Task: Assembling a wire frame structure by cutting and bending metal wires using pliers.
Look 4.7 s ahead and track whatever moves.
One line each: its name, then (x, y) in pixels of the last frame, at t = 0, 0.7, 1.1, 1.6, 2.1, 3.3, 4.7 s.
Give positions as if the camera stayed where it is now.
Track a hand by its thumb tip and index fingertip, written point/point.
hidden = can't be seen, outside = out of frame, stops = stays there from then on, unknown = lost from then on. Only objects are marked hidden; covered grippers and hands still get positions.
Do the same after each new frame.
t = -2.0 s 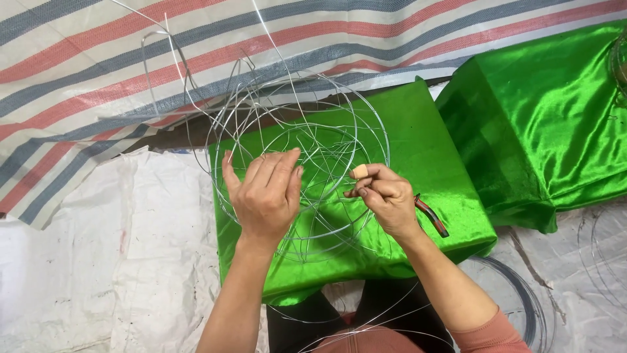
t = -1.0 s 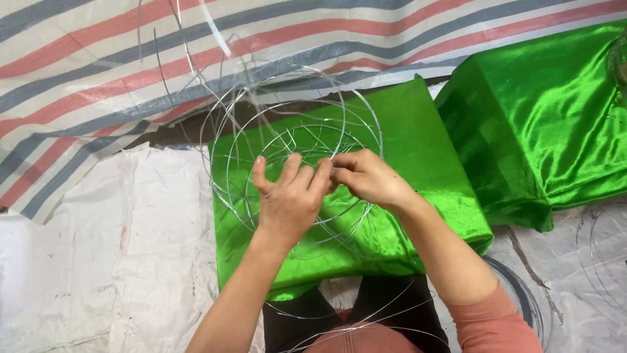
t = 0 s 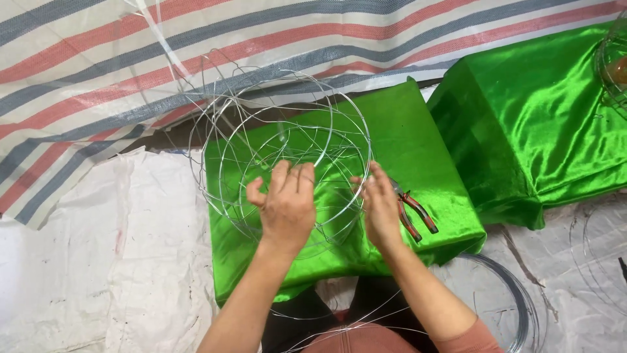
left hand: (305, 171)/(312, 165) (344, 221)/(324, 172) (313, 219)/(320, 171) (303, 219)/(315, 171) (302, 219)/(315, 167) (305, 223)/(322, 169) (312, 221)/(333, 172)
right hand: (369, 177)/(372, 161) (347, 207)/(354, 179) (346, 208)/(350, 181) (341, 215)/(339, 196) (367, 172)/(364, 161) (378, 192)/(364, 149) (351, 207)/(334, 162)

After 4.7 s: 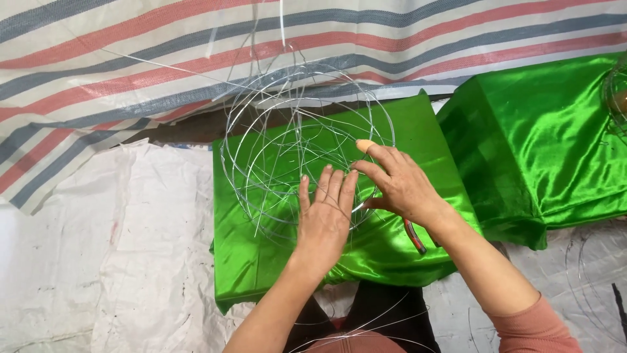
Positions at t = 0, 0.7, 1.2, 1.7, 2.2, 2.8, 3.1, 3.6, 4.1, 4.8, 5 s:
round wire frame: (306, 147) (319, 146) (321, 145) (316, 150) (319, 149) (322, 147) (324, 146) (323, 147) (326, 153) (323, 150) (324, 147)
left hand: (327, 218)/(352, 172) (247, 245)/(245, 229) (242, 216)/(234, 199) (279, 174)/(257, 138) (284, 191)/(271, 166) (368, 211)/(354, 172) (371, 208)/(354, 171) (354, 196)/(350, 182) (361, 201)/(351, 178) (369, 214)/(361, 180) (363, 208)/(352, 184)
right hand: (364, 208)/(353, 162) (379, 199)/(376, 158) (380, 202)/(377, 151) (372, 197)/(377, 148) (375, 201)/(371, 152) (373, 200)/(367, 158) (373, 201)/(365, 158) (373, 204)/(366, 165) (320, 128)/(320, 124) (340, 137)/(336, 151) (346, 130)/(345, 140)

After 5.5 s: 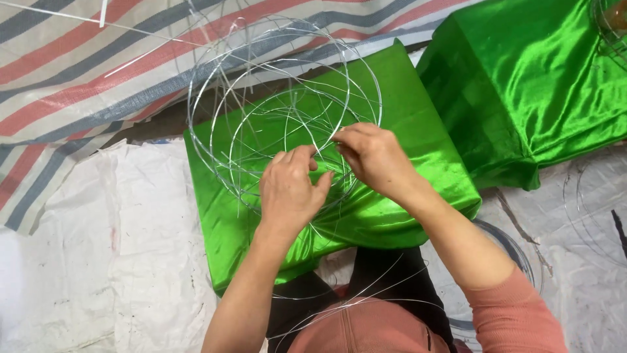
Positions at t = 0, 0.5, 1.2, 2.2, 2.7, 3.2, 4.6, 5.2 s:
round wire frame: (286, 120) (288, 118) (286, 121) (287, 118) (287, 120) (294, 121) (304, 117) (312, 121)
left hand: (323, 177)/(312, 153) (322, 172)/(309, 160) (320, 169)/(309, 158) (322, 162)/(311, 161) (315, 159)/(305, 157) (328, 162)/(323, 146) (334, 168)/(330, 165) (333, 178)/(330, 193)
right hand: (341, 146)/(333, 141) (309, 143)/(290, 103) (292, 136)/(292, 141) (314, 126)/(321, 134) (356, 139)/(345, 127) (375, 146)/(368, 150) (388, 187)/(355, 203) (365, 109)/(346, 158)

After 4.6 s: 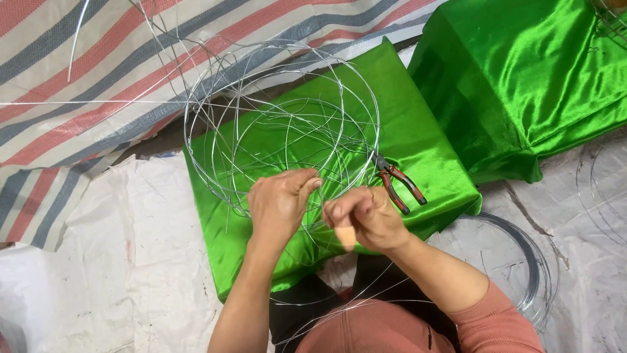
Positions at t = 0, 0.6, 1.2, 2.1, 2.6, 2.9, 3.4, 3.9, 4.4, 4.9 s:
round wire frame: (284, 132) (293, 137) (297, 136) (298, 133) (304, 132) (302, 134) (305, 130) (301, 131) (302, 132) (303, 137)
red and black pliers: (395, 179) (395, 179) (394, 181) (394, 181) (396, 174) (435, 209) (402, 182) (360, 170) (347, 172) (356, 167)
left hand: (319, 180)/(316, 176) (317, 191)/(315, 205) (320, 193)/(323, 192) (316, 181)/(316, 153) (321, 178)/(324, 163) (314, 174)/(319, 162) (319, 178)/(318, 169) (313, 179)/(312, 174) (310, 176)/(307, 179) (301, 189)/(283, 146)
right hand: (370, 198)/(338, 216) (335, 124)/(320, 175) (287, 59)/(270, 96) (401, 192)/(406, 186) (399, 195)/(406, 191) (444, 216)/(438, 213) (422, 201)/(411, 185) (378, 160)/(358, 146) (369, 153)/(370, 147) (388, 153)/(378, 140)

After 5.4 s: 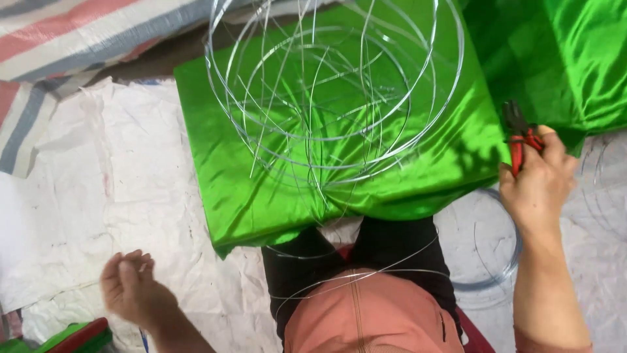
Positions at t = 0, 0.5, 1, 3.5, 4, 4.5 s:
red and black pliers: (521, 139) (454, 70) (449, 153) stops
curved length of silver wire: hidden hidden hidden (351, 224) (350, 226) (319, 310)
left hand: (128, 267)/(122, 257) (209, 256)/(209, 252) (168, 231)/(154, 239) unknown
right hand: (506, 170)/(516, 143) (452, 103)/(465, 86) (357, 268)/(339, 235) (353, 309)/(352, 303) (375, 318)/(374, 314) (604, 288)/(589, 293)

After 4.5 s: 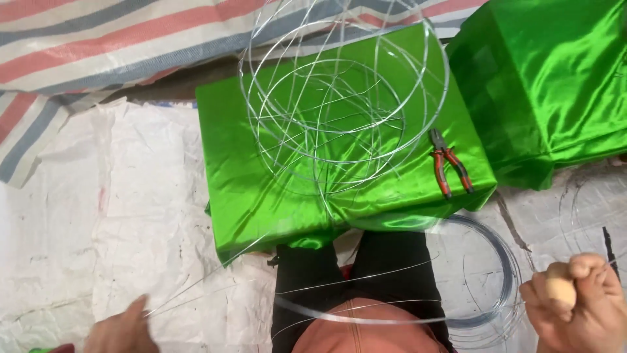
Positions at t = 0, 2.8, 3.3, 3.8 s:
curved length of silver wire: (323, 312) (258, 238) (361, 242) (354, 224)
left hand: (145, 325)/(142, 302) (300, 244)/(298, 226) (197, 307)/(240, 279) (257, 265)/(265, 291)
right hand: (591, 271)/(579, 275) outside (529, 254)/(514, 247) (439, 271)/(418, 271)

